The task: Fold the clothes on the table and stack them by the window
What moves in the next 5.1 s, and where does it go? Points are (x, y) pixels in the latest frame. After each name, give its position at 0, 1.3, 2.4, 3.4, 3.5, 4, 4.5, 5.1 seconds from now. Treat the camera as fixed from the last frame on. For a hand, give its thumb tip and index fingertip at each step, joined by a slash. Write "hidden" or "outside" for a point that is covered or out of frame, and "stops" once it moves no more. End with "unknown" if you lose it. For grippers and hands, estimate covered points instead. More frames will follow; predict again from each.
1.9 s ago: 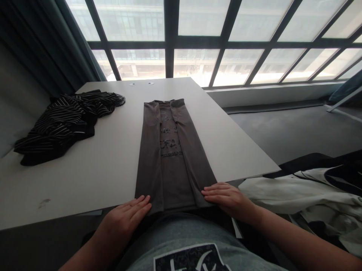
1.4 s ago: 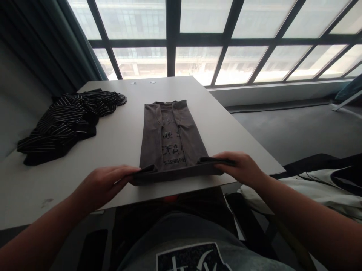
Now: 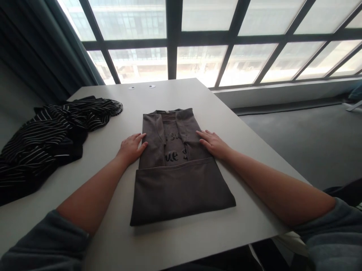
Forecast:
gray printed T-shirt: (176, 162) (178, 172) stops
right hand: (200, 140)/(196, 132) (186, 109)/(188, 109) (205, 140)/(198, 139) (181, 139)/(180, 128) (181, 138)/(181, 127) (191, 130)/(190, 124) (194, 129)/(193, 122) (204, 157)/(197, 152)

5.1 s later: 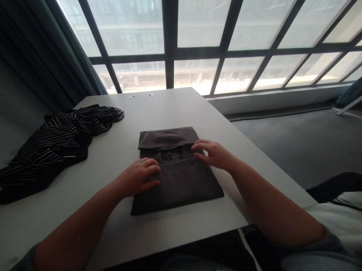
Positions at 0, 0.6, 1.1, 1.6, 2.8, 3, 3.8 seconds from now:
gray printed T-shirt: (174, 169) (173, 168) (175, 181) (171, 156) (169, 160) (170, 160) (173, 167)
left hand: (157, 180)/(159, 175) (135, 205)/(154, 197) (124, 218)/(134, 212) (138, 141)/(139, 142) (158, 149)/(153, 141) unknown
right hand: (196, 156)/(190, 152) (219, 190)/(204, 186) (236, 193)/(228, 192) (195, 131)/(193, 131) (178, 146)/(181, 137) (182, 143)/(186, 135) (187, 145)/(185, 143)

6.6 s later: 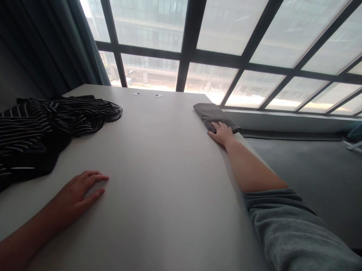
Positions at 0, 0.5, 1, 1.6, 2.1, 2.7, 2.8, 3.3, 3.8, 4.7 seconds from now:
black shirt with white stripes: (52, 121) (52, 121) (52, 121) (52, 121) (41, 125) (127, 145) (141, 148) (148, 149) stops
left hand: (101, 188)/(107, 179) (104, 187)/(110, 177) (109, 183)/(114, 174) (25, 168)/(14, 157) outside (144, 213)/(157, 192) (142, 222)/(159, 201) (129, 193)/(135, 189) (135, 196)/(132, 175) (130, 202)/(134, 196)
right hand: (211, 130)/(215, 122) (209, 134)/(213, 127) (192, 153)/(194, 144) (155, 211)/(150, 188) (157, 212)/(148, 191) (165, 191)/(159, 167) (168, 189)/(159, 169) (167, 191)/(159, 187) (184, 181)/(175, 176) (172, 188)/(173, 188)

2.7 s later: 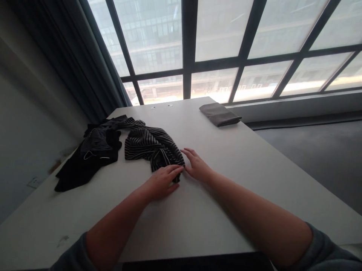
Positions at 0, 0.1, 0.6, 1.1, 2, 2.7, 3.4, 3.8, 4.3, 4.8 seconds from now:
black shirt with white stripes: (153, 145) (163, 147) (168, 147) stops
left hand: (174, 179)/(180, 165) (173, 184)/(182, 170) (163, 168)/(166, 167) (166, 169)/(163, 158) (166, 165)/(167, 165) (166, 173)/(163, 162) (159, 164)/(155, 157) (161, 183)/(162, 177) (156, 161)/(151, 162) (158, 165)/(157, 160)
right hand: (185, 166)/(179, 151) (187, 165)/(179, 153) (187, 166)/(181, 165) (196, 154)/(190, 152) (189, 157)/(189, 159) (189, 160)/(193, 158) (194, 153)/(194, 155) (195, 167)/(185, 167) (190, 158)/(191, 160) (190, 162)/(189, 158)

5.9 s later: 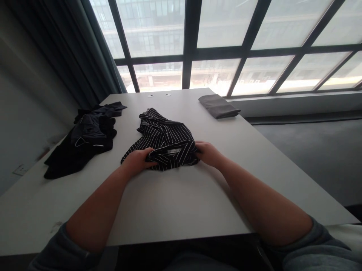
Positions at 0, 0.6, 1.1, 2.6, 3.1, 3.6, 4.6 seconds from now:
black shirt with white stripes: (165, 142) (171, 136) (169, 145) hidden hidden hidden hidden
left hand: (155, 161)/(154, 156) (141, 148)/(144, 146) (132, 154)/(134, 154) unknown
right hand: (195, 154)/(193, 155) (213, 137)/(214, 135) (207, 152)/(209, 144) unknown

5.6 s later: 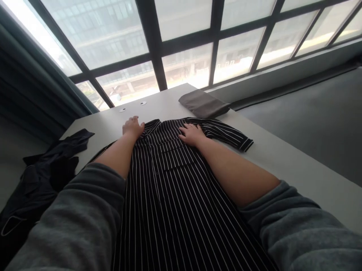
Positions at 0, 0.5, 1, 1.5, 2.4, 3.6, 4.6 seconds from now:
black shirt with white stripes: (167, 188) (170, 189) (173, 189) (171, 199) (173, 206) (171, 206) (168, 205)
left hand: (143, 123)/(136, 118) (153, 129)/(150, 126) (158, 124)/(156, 127) (160, 143)/(161, 140) (150, 145)/(152, 140) (136, 141)/(134, 139) (129, 137)/(124, 130)
right hand: (178, 135)/(179, 127) (179, 135)/(179, 131) (178, 133)/(177, 129) (174, 129)/(161, 126) (165, 138)/(159, 140) (170, 128)/(170, 129) (164, 138)/(156, 126)

